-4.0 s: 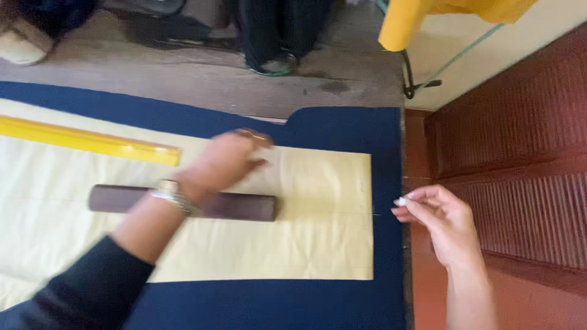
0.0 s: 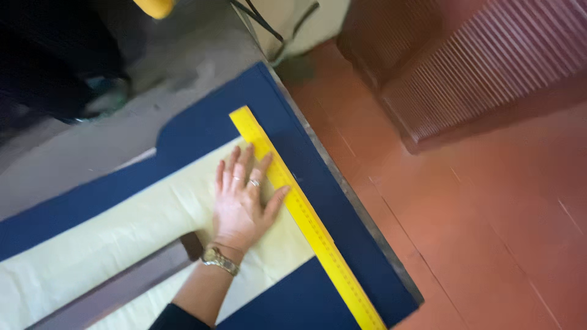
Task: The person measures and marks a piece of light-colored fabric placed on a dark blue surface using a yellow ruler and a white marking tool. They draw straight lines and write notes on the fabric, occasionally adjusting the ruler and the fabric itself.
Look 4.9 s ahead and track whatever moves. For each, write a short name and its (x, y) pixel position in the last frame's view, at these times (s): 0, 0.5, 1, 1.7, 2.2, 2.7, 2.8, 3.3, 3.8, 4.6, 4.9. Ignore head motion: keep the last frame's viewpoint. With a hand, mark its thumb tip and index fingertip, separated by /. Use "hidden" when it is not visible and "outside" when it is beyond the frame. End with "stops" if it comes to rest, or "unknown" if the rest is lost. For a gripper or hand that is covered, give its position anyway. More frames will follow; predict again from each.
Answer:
yellow ruler: (310, 225) (313, 226) (314, 222) (294, 208) (291, 206) (296, 209) (297, 211) (301, 217) (307, 226) (313, 236) (316, 239)
small white tailor's chalk: hidden outside (350, 261) (281, 121) (260, 123) hidden hidden hidden (301, 183) (327, 236) (377, 309)
left hand: (288, 190)/(271, 155) (294, 187)/(273, 151) (294, 187)/(272, 148) (289, 191)/(266, 151) (288, 190)/(266, 153) (295, 205)/(270, 155) (293, 209)/(270, 158) (293, 210)/(269, 158) (293, 209)/(273, 165) (319, 242)/(277, 175) (320, 237)/(282, 178)

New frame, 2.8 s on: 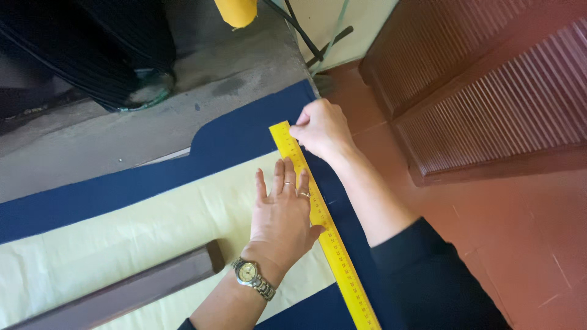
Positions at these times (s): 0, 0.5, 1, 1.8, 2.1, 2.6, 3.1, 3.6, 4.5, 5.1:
yellow ruler: (327, 233) (330, 240) (333, 250) (338, 260) (340, 264) (339, 253) (324, 213) outside outside outside
small white tailor's chalk: hidden hidden (334, 205) (353, 263) outside outside outside (401, 280) (363, 255) (362, 256)
left hand: (322, 230)/(306, 174) (322, 231)/(304, 175) (320, 229)/(307, 182) (343, 267)/(309, 193) (345, 263)/(313, 196) (352, 264)/(309, 204) outside/(233, 315) outside outside outside
right hand: (295, 128)/(296, 127) (314, 181)/(318, 181) (337, 208)/(337, 206) (354, 274)/(358, 270) outside outside outside (404, 285)/(415, 282) (366, 258)/(370, 254) (362, 258)/(367, 255)

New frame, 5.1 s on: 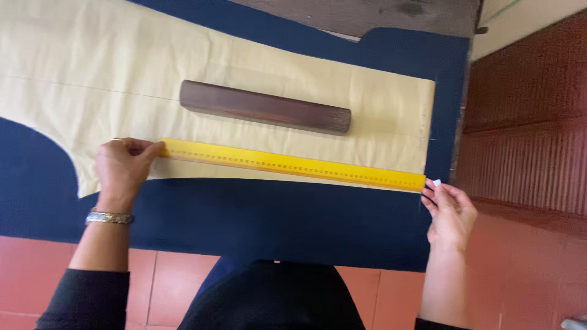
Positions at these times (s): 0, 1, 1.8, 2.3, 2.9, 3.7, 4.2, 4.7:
yellow ruler: (288, 165) (287, 170) (290, 170) (340, 175) (349, 173) stops
small white tailor's chalk: (437, 183) (436, 184) (436, 196) (436, 195) (431, 199) (427, 195) stops
left hand: (161, 144)/(152, 149) (161, 156)/(152, 162) (338, 166)/(334, 168) (389, 177)/(392, 173) (398, 179)/(414, 179) (399, 178)/(417, 181) stops
right hand: (436, 185)/(440, 185) (436, 186)/(439, 187) (437, 197)/(438, 199) (439, 198)/(435, 200) (432, 201)/(428, 203) (427, 195)/(425, 199) stops

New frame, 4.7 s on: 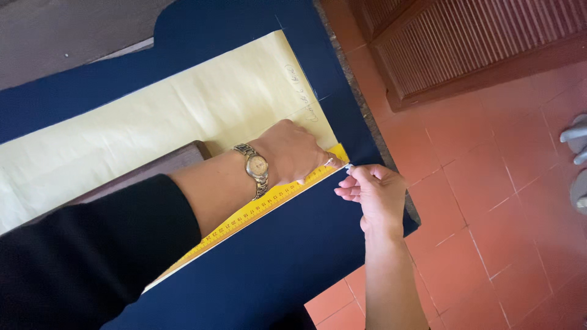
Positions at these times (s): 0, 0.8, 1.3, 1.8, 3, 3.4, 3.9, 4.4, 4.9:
yellow ruler: (245, 213) (246, 211) (245, 212) (235, 219) (236, 220) (237, 220) (227, 226) stops
small white tailor's chalk: (349, 167) (344, 168) (316, 186) (334, 177) (320, 185) (302, 196) stops
left hand: (304, 175)/(334, 163) (303, 177)/(331, 163) (303, 178)/(331, 163) (301, 181)/(298, 177) (286, 190)/(288, 181) (286, 192)/(293, 180) (281, 192)/(276, 191) (262, 207)/(260, 201) (261, 205)/(261, 198)
right hand: (352, 168)/(352, 174) (346, 170)/(348, 175) (316, 188)/(317, 191) (334, 179)/(336, 182) (321, 187)/(323, 189) (302, 199)/(303, 202) stops

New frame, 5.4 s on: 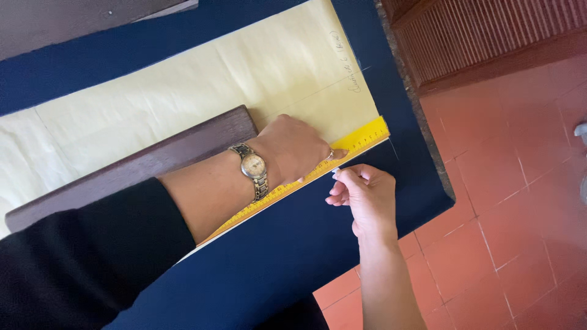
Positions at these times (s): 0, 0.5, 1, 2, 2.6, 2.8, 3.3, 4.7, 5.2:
yellow ruler: (266, 197) (265, 198) (254, 202) (260, 199) (259, 198) (257, 198) (255, 198) stops
small white tailor's chalk: (336, 171) (314, 185) (324, 191) (356, 180) (345, 180) (334, 182) (329, 179) (325, 178) (314, 184)
left hand: (302, 177)/(305, 168) (303, 181)/(305, 167) (301, 170)/(304, 170) (300, 183)/(302, 175) (302, 182)/(313, 169) (301, 182)/(313, 169) (299, 182)/(300, 175) (293, 183)/(295, 174) (290, 183)/(300, 173)
right hand: (336, 173)/(337, 177) (315, 187)/(313, 191) (325, 195)/(323, 198) (358, 185)/(359, 176) (347, 182)/(347, 181) (337, 182)/(337, 186) (332, 181)/(330, 185) (326, 182)/(327, 186) (315, 189)/(317, 192)

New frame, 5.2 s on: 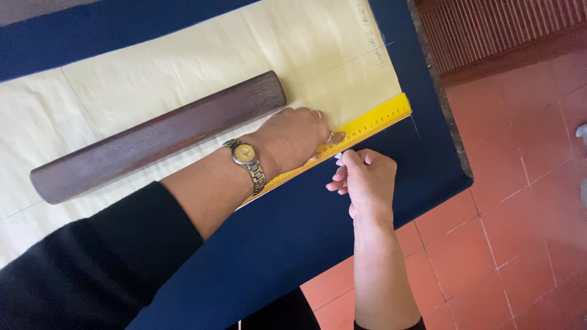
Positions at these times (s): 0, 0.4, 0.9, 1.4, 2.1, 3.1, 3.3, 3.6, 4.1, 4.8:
yellow ruler: (278, 174) (277, 174) (276, 176) (274, 177) (273, 177) (272, 175) (273, 175) (272, 175) (271, 175) (232, 194)
small white tailor's chalk: (338, 156) (319, 166) (335, 161) (326, 163) (290, 185) (313, 169) (313, 169) (310, 171) (275, 195) (260, 185)
left hand: (314, 155)/(323, 146) (315, 154)/(321, 147) (313, 162)/(299, 162) (306, 168)/(300, 160) (300, 177)/(302, 160) (285, 176)/(306, 157) (282, 173)/(317, 154) (291, 173)/(296, 160) (290, 174)/(289, 165) (265, 191)/(267, 181)
right hand: (339, 160)/(341, 164) (321, 171)/(323, 174) (337, 163)/(336, 167) (329, 166)/(329, 170) (294, 186)/(296, 191) (314, 172)/(315, 177) (315, 172)/(314, 175) (311, 174)/(314, 179) (277, 197)/(279, 203) (267, 192)/(262, 193)

